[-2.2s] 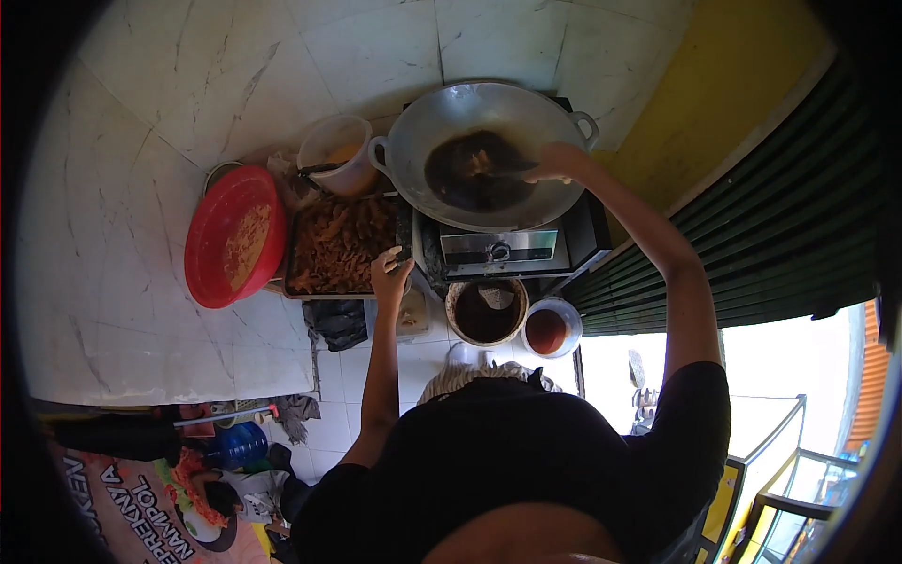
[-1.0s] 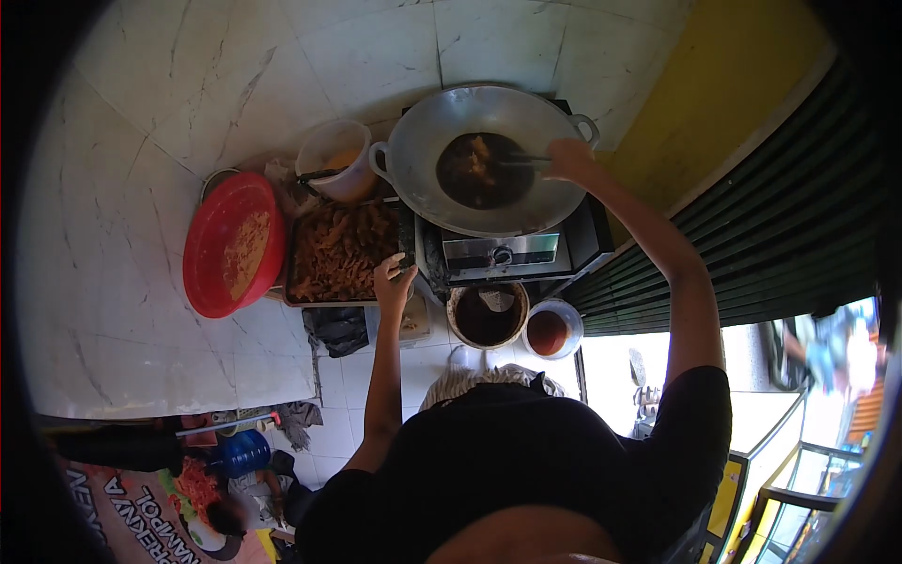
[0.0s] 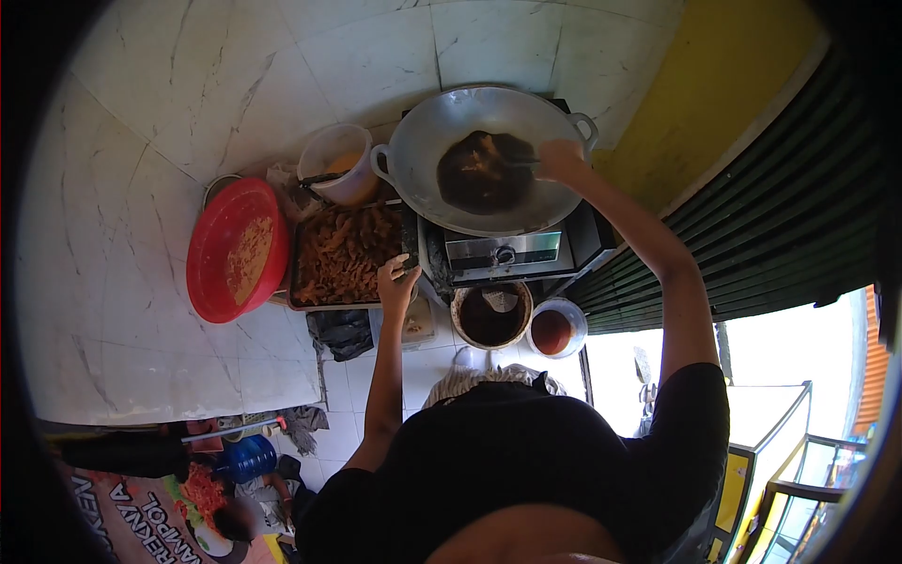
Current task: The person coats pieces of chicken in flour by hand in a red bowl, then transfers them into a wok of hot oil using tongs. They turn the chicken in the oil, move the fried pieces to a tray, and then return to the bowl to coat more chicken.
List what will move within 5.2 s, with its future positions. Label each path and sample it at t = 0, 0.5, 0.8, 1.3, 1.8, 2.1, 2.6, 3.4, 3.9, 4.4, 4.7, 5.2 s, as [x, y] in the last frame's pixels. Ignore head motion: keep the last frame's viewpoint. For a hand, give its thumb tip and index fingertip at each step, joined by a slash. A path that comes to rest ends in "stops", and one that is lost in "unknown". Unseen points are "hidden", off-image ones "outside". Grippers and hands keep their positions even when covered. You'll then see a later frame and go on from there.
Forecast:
metal tongs with green grips: [524, 162] [525, 163] [533, 155] [507, 172] [507, 168] [516, 177] [509, 178] [512, 155] [500, 152] [520, 150] [520, 164] [511, 162]
fried chicken piece: [481, 164] [485, 166] [481, 164] [472, 174] [476, 169] [480, 181] [469, 179] [466, 177] [474, 175] stops
right hand: [547, 175]/[548, 162] [546, 174]/[549, 160] [553, 172]/[562, 156] [527, 189]/[535, 173] [527, 187]/[536, 171] [537, 192]/[543, 175] [528, 191]/[533, 174] [530, 172]/[539, 157] [517, 173]/[521, 160] [538, 165]/[542, 153] [539, 173]/[546, 161] [532, 175]/[536, 157]

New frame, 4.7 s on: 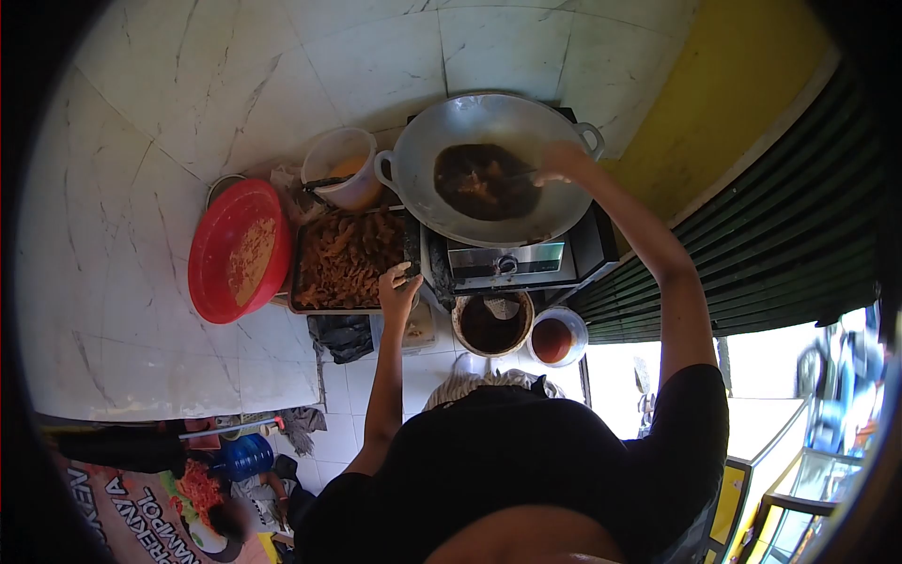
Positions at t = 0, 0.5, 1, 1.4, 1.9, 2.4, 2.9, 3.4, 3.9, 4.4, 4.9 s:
metal tongs with green grips: [524, 175] [516, 172] [533, 178] [519, 173] [539, 171] [497, 170] [544, 182] [499, 156] [539, 189] [521, 157] [514, 189]
fried chicken piece: [475, 185] [477, 181] [479, 186] [476, 172] [506, 171] [461, 165] [514, 180] [466, 146] [499, 190] [495, 142] [481, 192]
right hand: [544, 185]/[551, 172] [537, 186]/[541, 167] [552, 198]/[568, 182] [533, 193]/[545, 178] [555, 189]/[562, 174] [512, 188]/[522, 173] [561, 197]/[569, 182] [512, 174]/[522, 159] [557, 207]/[567, 192] [532, 170]/[540, 157] [532, 205]/[541, 192]

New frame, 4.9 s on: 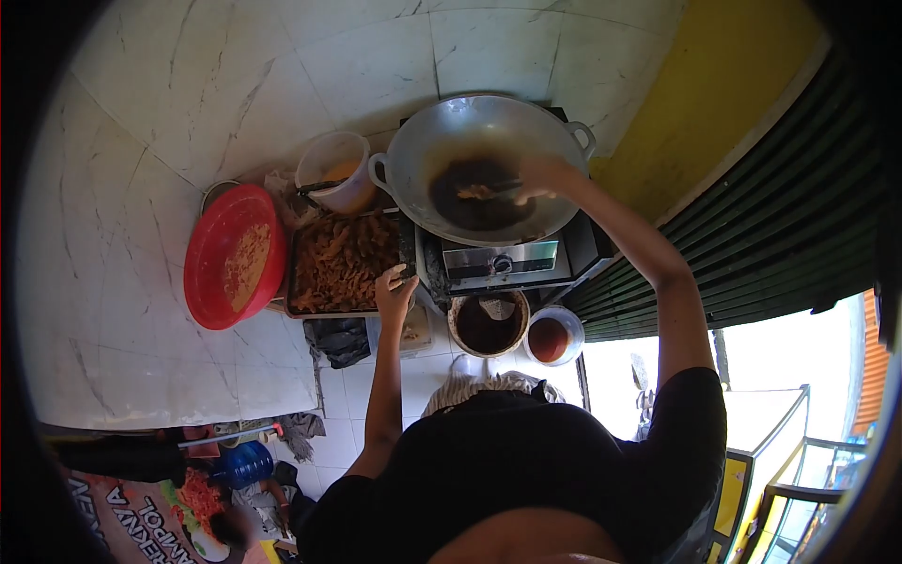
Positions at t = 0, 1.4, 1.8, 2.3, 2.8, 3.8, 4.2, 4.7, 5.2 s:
metal tongs with green grips: [507, 188] [530, 185] [513, 157] [488, 175] [527, 179] [565, 187] [580, 182] [552, 183] [480, 161]
fried chicken piece: [475, 192] [510, 185] [497, 150] [463, 175] [476, 177] stops
left hand: [417, 277]/[404, 266] [416, 279]/[403, 266] [417, 278]/[403, 266] [416, 278]/[403, 266] [416, 278]/[403, 266] [502, 287]/[486, 278] [503, 272]/[496, 275] [492, 291]/[484, 298] [415, 467]/[417, 471]
right hand: [526, 203]/[534, 190] [547, 197]/[552, 183] [527, 170]/[531, 161] [503, 191]/[514, 177] [549, 197]/[567, 186] [591, 219]/[607, 206] [612, 214]/[623, 200] [584, 207]/[592, 190] [502, 191]/[514, 184]

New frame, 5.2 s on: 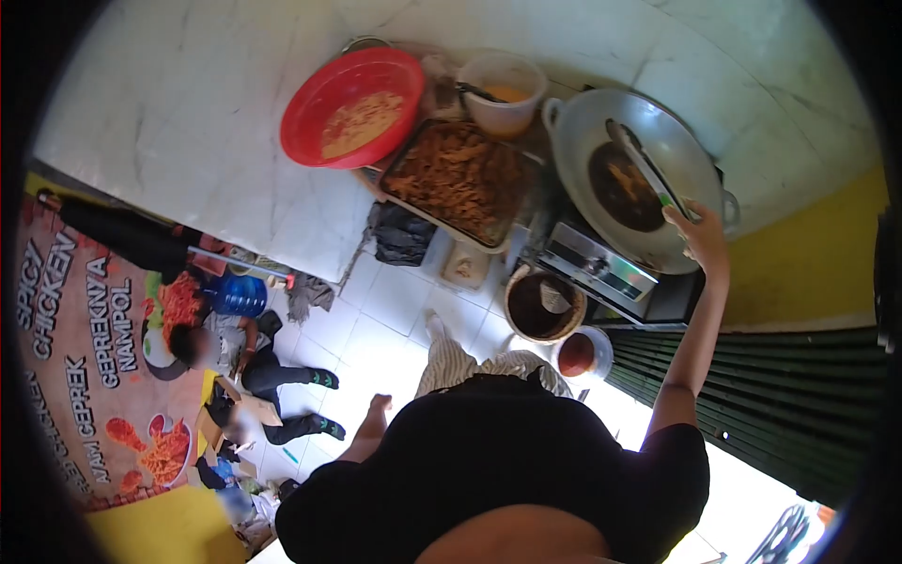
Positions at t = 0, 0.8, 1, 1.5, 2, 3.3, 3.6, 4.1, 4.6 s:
metal tongs with green grips: [650, 171] [505, 180] [515, 192] [495, 159] [498, 173] stops
raw chicken piece: hidden hidden hidden hidden hidden [433, 75] [379, 63] [354, 90] [348, 101]
left hand: [393, 390]/[392, 394] [360, 153]/[352, 143] [370, 148]/[363, 141] [368, 150]/[364, 145] [350, 123]/[359, 126] [388, 72]/[397, 72] [363, 67]/[371, 64] [349, 96]/[355, 101] [340, 107]/[348, 109]
right hand: [666, 212]/[674, 212] [481, 191]/[485, 196] [493, 190]/[520, 196] [449, 149]/[468, 145] [433, 92]/[439, 85] [437, 75]/[441, 72] [393, 63]/[396, 56] [363, 81]/[372, 75] [367, 97]/[370, 89]

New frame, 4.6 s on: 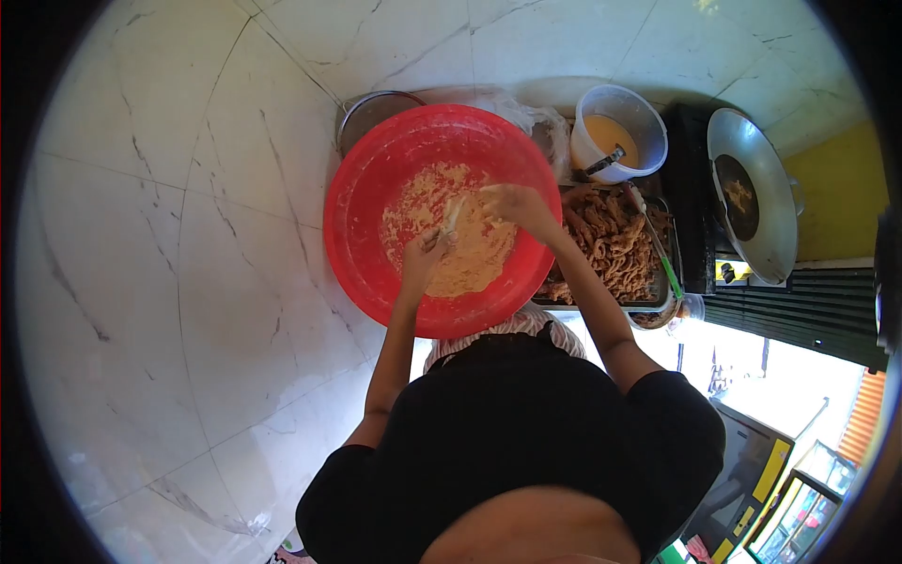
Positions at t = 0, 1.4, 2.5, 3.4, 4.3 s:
red plastic bowl: [443, 220] [451, 204] [450, 209] [424, 227] [427, 229]
raw chicken piece: hidden hidden [552, 128] [438, 265] [406, 279]
left hand: [449, 236]/[453, 230] [507, 122]/[504, 111] [484, 181]/[484, 171] [356, 250]/[349, 240] [355, 251]/[350, 241]
right hand: [495, 211]/[484, 193] [540, 159]/[553, 141] [540, 146]/[541, 144] [454, 268]/[454, 255] [432, 282]/[414, 273]

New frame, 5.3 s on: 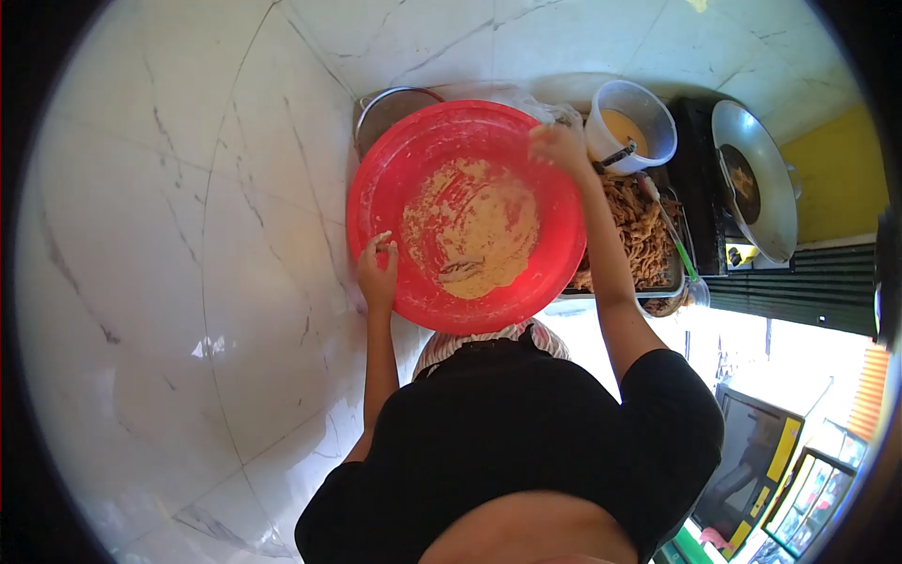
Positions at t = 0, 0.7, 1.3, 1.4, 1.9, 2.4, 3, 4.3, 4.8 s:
raw chicken piece: [461, 268] [461, 268] [462, 286] [463, 273] [443, 267] [449, 273] [457, 281] [421, 240] [410, 237]
left hand: [393, 245]/[386, 235] [391, 244]/[386, 236] [389, 246]/[385, 237] [389, 247]/[385, 238] [390, 247]/[386, 238] [421, 249]/[414, 238] [465, 283]/[453, 275] [410, 255]/[405, 244] [403, 255]/[396, 243]
right hand: [533, 148]/[534, 138] [461, 222]/[451, 215] [465, 288]/[471, 292] [463, 264]/[465, 275] [458, 266]/[445, 256] [498, 263]/[474, 247] [478, 214]/[468, 203] [496, 220]/[491, 218] [503, 258]/[499, 254]

